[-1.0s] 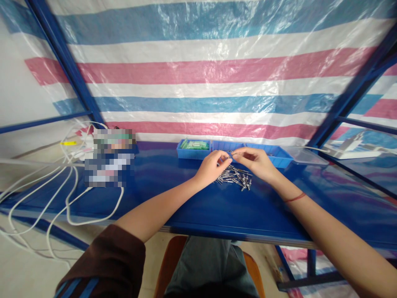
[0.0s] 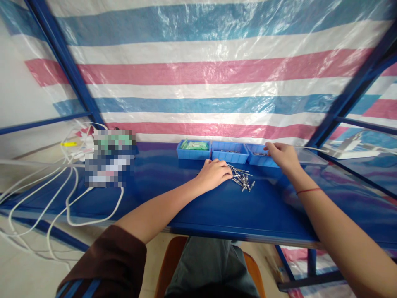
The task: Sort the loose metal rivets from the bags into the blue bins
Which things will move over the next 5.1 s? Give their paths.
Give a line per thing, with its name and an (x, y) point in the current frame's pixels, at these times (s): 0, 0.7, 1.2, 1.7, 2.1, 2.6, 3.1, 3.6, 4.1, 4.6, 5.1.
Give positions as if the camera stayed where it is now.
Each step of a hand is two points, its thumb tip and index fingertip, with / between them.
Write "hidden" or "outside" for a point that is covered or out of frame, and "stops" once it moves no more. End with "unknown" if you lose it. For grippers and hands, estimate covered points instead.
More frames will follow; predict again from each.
metal rivet: hidden (231, 157) (234, 156) (254, 147) hidden hidden hidden hidden hidden hidden hidden
metal rivet: hidden hidden hidden hidden hidden hidden (230, 160) (232, 156) (262, 142) hidden hidden
left hand: (232, 177)/(231, 177) (230, 159)/(234, 160) (230, 159)/(229, 159) (233, 168)/(232, 163) (231, 178)/(231, 178) (229, 174)/(227, 175) (229, 161)/(230, 163) (230, 159)/(228, 159) (240, 184)/(236, 176) (233, 177)/(232, 179) (226, 156)/(227, 159)
right hand: (266, 143)/(264, 150) (233, 158)/(230, 158) (233, 157)/(232, 157) (251, 146)/(255, 153) (267, 141)/(266, 146) (238, 154)/(240, 162) (231, 162)/(228, 161) (233, 158)/(231, 157) (261, 142)/(262, 145) (249, 147)/(248, 151) (235, 165)/(231, 159)

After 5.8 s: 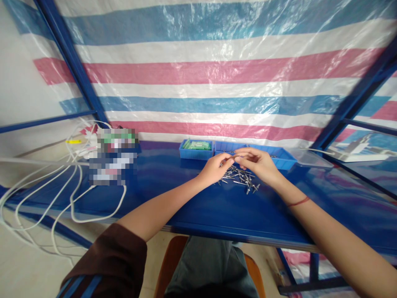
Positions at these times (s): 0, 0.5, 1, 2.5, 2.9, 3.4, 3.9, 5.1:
metal rivet: (234, 156) (235, 157) (248, 145) hidden hidden hidden hidden hidden
metal rivet: hidden hidden hidden (233, 162) (237, 159) (234, 159) (248, 146) hidden
left hand: (234, 160)/(234, 161) (235, 162)/(232, 163) (239, 177)/(234, 160) (228, 161)/(227, 166) (236, 165)/(234, 168) (235, 164)/(232, 165) (232, 168)/(231, 166) (231, 164)/(232, 165)
right hand: (236, 160)/(234, 154) (235, 159)/(233, 158) (248, 149)/(248, 152) (240, 165)/(236, 160) (239, 157)/(238, 159) (235, 160)/(232, 160) (246, 150)/(247, 154) (232, 166)/(229, 168)

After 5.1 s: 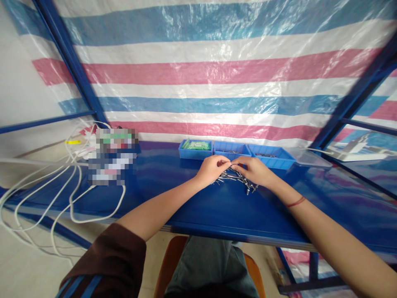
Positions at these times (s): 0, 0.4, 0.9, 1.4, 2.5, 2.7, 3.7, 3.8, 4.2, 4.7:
metal rivet: (231, 163) (231, 159) (232, 154) (259, 141) hidden hidden hidden hidden hidden hidden
left hand: (230, 164)/(231, 164) (230, 157)/(229, 157) (228, 156)/(229, 155) (234, 173)/(232, 166) (228, 172)/(227, 174) (228, 166)/(226, 168) (232, 165)/(234, 166) (234, 166)/(233, 167) (232, 165)/(232, 166) (229, 161)/(228, 160)
right hand: (232, 166)/(228, 168) (230, 163)/(229, 165) (234, 156)/(233, 157) (262, 143)/(260, 148) (244, 163)/(238, 165) (238, 169)/(232, 168) (234, 162)/(235, 164) (233, 163)/(235, 164) (233, 161)/(232, 162) (234, 161)/(230, 161)

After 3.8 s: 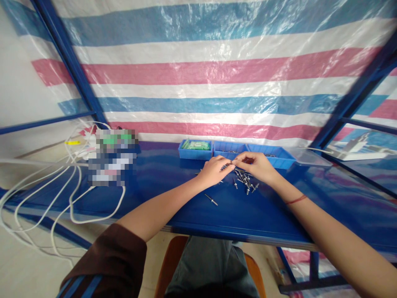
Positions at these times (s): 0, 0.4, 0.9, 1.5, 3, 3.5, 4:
metal rivet: (234, 163) (232, 162) (229, 159) (251, 148) hidden hidden hidden
left hand: (234, 166)/(233, 167) (232, 164)/(232, 166) (229, 161)/(227, 160) (232, 168)/(231, 161) (228, 164)/(230, 162) (232, 164)/(231, 167) (229, 159)/(228, 157)
right hand: (233, 162)/(234, 164) (232, 161)/(232, 161) (234, 161)/(230, 161) (250, 147)/(252, 152) (233, 158)/(232, 157) (230, 160)/(230, 158) (233, 158)/(232, 157)

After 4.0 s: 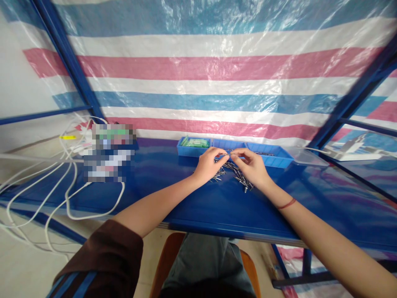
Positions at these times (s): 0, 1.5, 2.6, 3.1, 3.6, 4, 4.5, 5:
pile of metal rivets: (234, 172) (223, 169) (224, 175) stops
left hand: (228, 157)/(227, 155) (224, 176)/(226, 165) (222, 167)/(224, 166) (224, 164)/(223, 164) (226, 162)/(227, 161) (224, 159)/(225, 158) (223, 159)/(225, 159) (232, 181)/(230, 172)
right hand: (232, 156)/(230, 155) (223, 180)/(222, 163) (226, 165)/(221, 163) (227, 165)/(224, 166) (226, 165)/(225, 168) (229, 161)/(229, 163) (229, 164)/(229, 165) (266, 147)/(268, 144)

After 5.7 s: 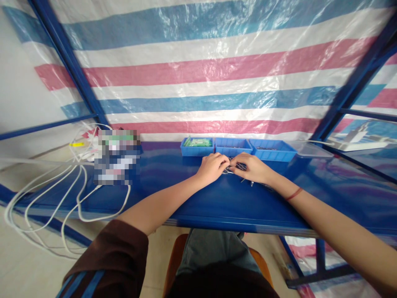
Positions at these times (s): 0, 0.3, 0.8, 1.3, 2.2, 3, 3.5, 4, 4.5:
left hand: (229, 163)/(229, 164) (230, 161)/(230, 159) (228, 157)/(229, 157) (237, 175)/(232, 163) (216, 178)/(208, 170) (232, 164)/(230, 161) (233, 165)/(233, 164) (233, 165)/(233, 166) (229, 158)/(228, 158)
right hand: (232, 167)/(231, 170) (231, 162)/(229, 164) (236, 156)/(234, 156) (271, 136)/(270, 138) (262, 187)/(260, 180) (236, 159)/(238, 161) (233, 161)/(234, 162) stops

